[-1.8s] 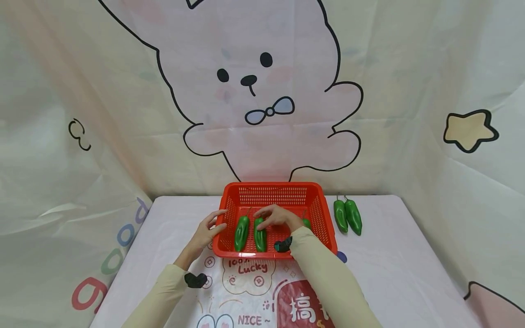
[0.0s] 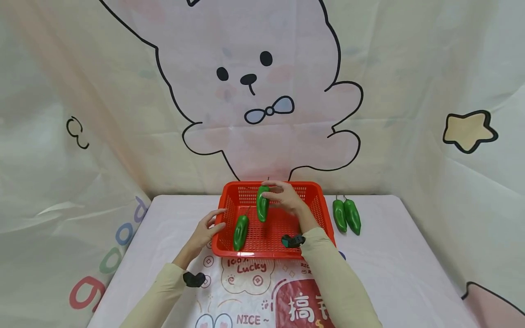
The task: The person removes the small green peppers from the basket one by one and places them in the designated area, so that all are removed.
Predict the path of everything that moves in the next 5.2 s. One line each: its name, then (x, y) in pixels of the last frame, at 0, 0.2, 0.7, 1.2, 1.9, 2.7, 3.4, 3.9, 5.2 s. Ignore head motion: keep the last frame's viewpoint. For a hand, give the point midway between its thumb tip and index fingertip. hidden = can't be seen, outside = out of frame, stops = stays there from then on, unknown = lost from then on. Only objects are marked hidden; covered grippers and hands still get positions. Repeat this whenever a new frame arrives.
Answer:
small green pepper: (262, 203) (265, 200) (271, 199) (285, 198) (306, 205) (338, 211) (363, 218) (368, 218) (367, 215)
right hand: (266, 190) (269, 189) (275, 187) (290, 185) (312, 191) (345, 199) (369, 208) stops

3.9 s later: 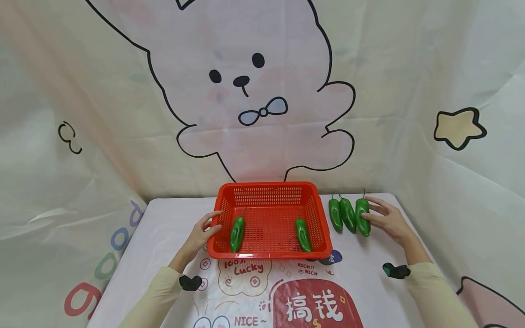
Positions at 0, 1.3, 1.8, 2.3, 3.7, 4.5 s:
right hand: (369, 207) (368, 207) (366, 208) (368, 207) (347, 188) (302, 183)

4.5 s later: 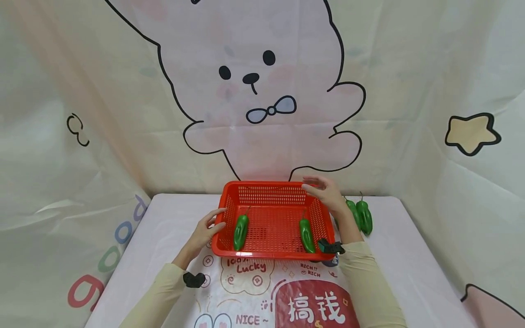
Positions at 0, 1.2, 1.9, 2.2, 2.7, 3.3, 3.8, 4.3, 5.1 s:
right hand: (308, 183) (270, 197) (255, 206) (252, 211) (249, 214) (244, 218) (240, 221) (242, 220) (244, 210)

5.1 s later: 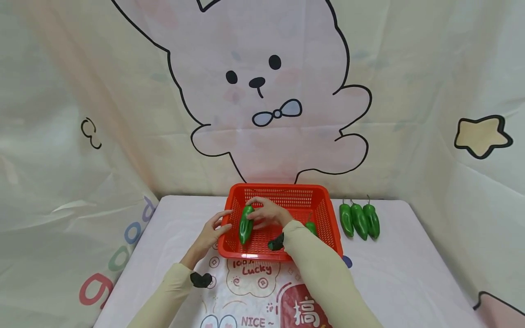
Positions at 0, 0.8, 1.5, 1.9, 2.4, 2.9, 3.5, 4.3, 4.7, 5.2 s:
small green pepper: (246, 224) (257, 206) (271, 201) (286, 196) (299, 199) (314, 205) (343, 217) (377, 228) (395, 229) (403, 234)
right hand: (249, 212) (260, 191) (275, 186) (290, 184) (303, 185) (319, 193) (347, 206) (384, 216) (403, 219) (413, 224)

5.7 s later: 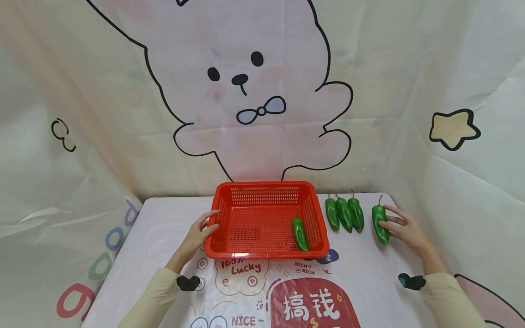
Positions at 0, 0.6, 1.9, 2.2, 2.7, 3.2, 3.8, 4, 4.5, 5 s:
small green pepper: (380, 224) (373, 220) (369, 215) stops
right hand: (388, 215) (379, 212) (383, 210) (389, 206) (380, 189) (345, 173) (312, 165) (303, 168) (286, 180) (280, 190)

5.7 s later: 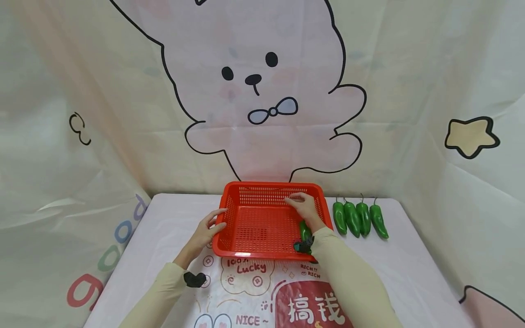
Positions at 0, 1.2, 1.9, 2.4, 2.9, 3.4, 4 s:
small green pepper: (305, 234) (292, 234) (294, 235) (294, 235) (294, 235) (289, 237) (277, 227)
right hand: (291, 199) (282, 198) (290, 201) (293, 206) (290, 216) (285, 219) (280, 208)

